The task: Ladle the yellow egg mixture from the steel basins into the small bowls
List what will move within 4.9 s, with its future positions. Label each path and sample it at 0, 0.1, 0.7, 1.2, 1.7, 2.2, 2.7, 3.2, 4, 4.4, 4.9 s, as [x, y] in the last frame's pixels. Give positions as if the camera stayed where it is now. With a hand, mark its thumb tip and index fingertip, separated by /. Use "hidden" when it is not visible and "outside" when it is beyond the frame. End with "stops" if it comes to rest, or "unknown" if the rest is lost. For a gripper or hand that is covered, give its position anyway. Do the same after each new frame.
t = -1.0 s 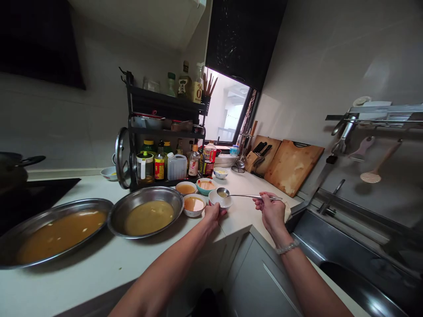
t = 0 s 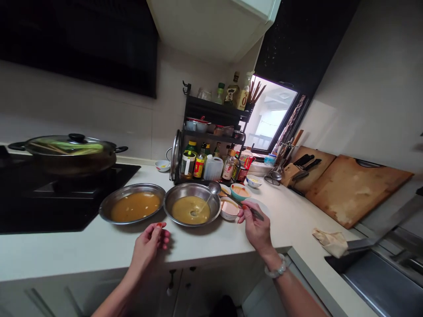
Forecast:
long-handled steel ladle: [235, 199] [243, 200] [251, 211] [252, 204] [230, 201] [246, 211] [253, 209] [238, 201] [246, 212] [253, 212] [249, 203]
right hand: [246, 206]/[242, 203] [253, 207]/[250, 203] [265, 207]/[265, 210] [267, 200]/[270, 203] [242, 208]/[239, 205] [255, 215]/[253, 213] [267, 205]/[269, 208] [251, 198]/[252, 200] [256, 212]/[255, 212] [268, 206]/[269, 209] [264, 198]/[267, 201]

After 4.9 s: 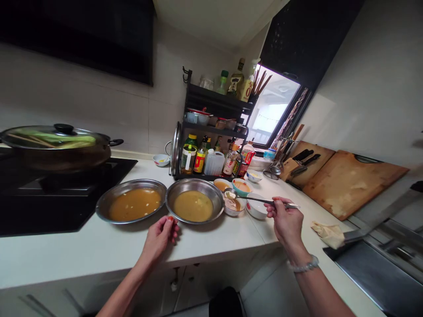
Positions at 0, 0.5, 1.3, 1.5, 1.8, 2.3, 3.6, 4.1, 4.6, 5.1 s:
long-handled steel ladle: [256, 200] [241, 196] [259, 209] [260, 207] [257, 201] [240, 198] [260, 203] [238, 202] [255, 211] [262, 206]
right hand: [273, 195]/[274, 197] [253, 206]/[249, 202] [274, 205]/[274, 207] [276, 204]/[278, 206] [275, 198]/[276, 200] [254, 208]/[250, 203] [276, 200]/[278, 202] [252, 209]/[248, 205] [263, 210]/[264, 209] [277, 205]/[279, 205]

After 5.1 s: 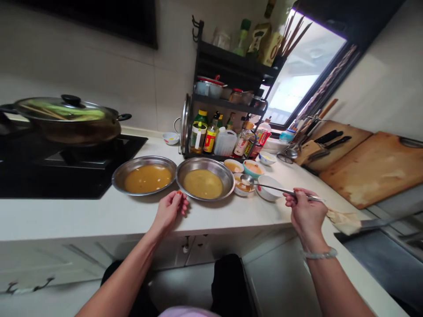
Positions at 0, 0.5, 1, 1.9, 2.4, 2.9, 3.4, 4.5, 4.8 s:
long-handled steel ladle: [276, 188] [257, 181] [268, 189] [272, 182] [259, 178] [267, 194] [273, 188] [265, 193] [270, 193]
right hand: [295, 188]/[296, 188] [273, 186]/[270, 183] [278, 191]/[275, 189] [292, 179]/[292, 181] [272, 189]/[269, 184] [282, 194]/[278, 194] [294, 186]/[294, 188] [277, 194]/[274, 193] [287, 189]/[286, 192]

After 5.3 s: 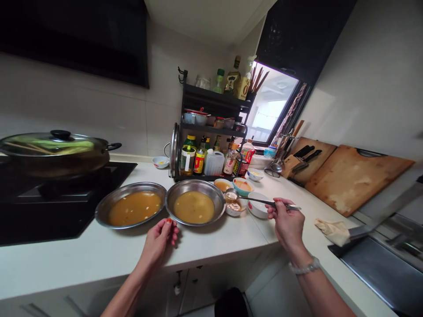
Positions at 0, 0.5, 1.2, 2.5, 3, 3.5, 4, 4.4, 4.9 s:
long-handled steel ladle: [258, 201] [246, 196] [256, 209] [251, 199] [255, 210] [260, 204] [243, 197] [256, 207] [258, 209]
right hand: [274, 197]/[275, 198] [258, 206]/[255, 201] [270, 205]/[270, 207] [263, 208]/[259, 203] [269, 208]/[268, 209] [277, 201]/[278, 203] [257, 204]/[253, 201] [264, 209]/[262, 207] [273, 206]/[272, 208]

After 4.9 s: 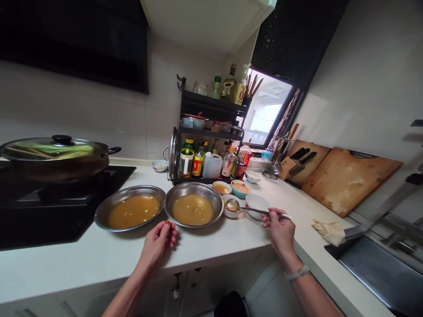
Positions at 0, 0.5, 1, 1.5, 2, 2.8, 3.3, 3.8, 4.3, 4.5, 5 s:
long-handled steel ladle: [255, 210] [251, 201] [249, 203] [251, 212] [256, 209] [243, 198] [249, 211] [255, 210] [243, 202] [235, 206] [257, 208]
right hand: [269, 207]/[269, 209] [267, 199]/[266, 200] [260, 208]/[256, 205] [263, 208]/[262, 210] [270, 204]/[271, 207] [255, 206]/[252, 203] [261, 211]/[259, 212] [270, 206]/[270, 208] [257, 200]/[256, 201] [249, 208]/[246, 206] [269, 210]/[266, 208]

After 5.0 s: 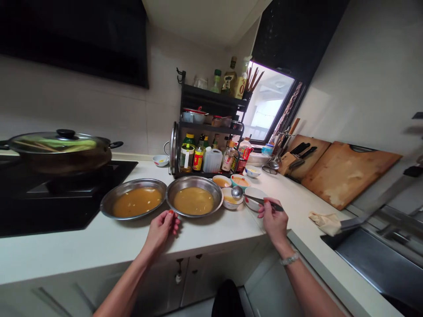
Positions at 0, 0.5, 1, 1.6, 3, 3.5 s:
long-handled steel ladle: [255, 199] [248, 202] [254, 196] [237, 196] [258, 204] [243, 192]
left hand: [176, 210]/[177, 217] [176, 210]/[177, 217] [177, 211]/[177, 218] [190, 223]/[190, 234] [235, 204]/[228, 196] [237, 207]/[230, 197]
right hand: [266, 200]/[264, 199] [260, 199]/[259, 201] [268, 192]/[268, 193] [246, 197]/[243, 195] [274, 200]/[273, 202] [257, 187]/[256, 189]

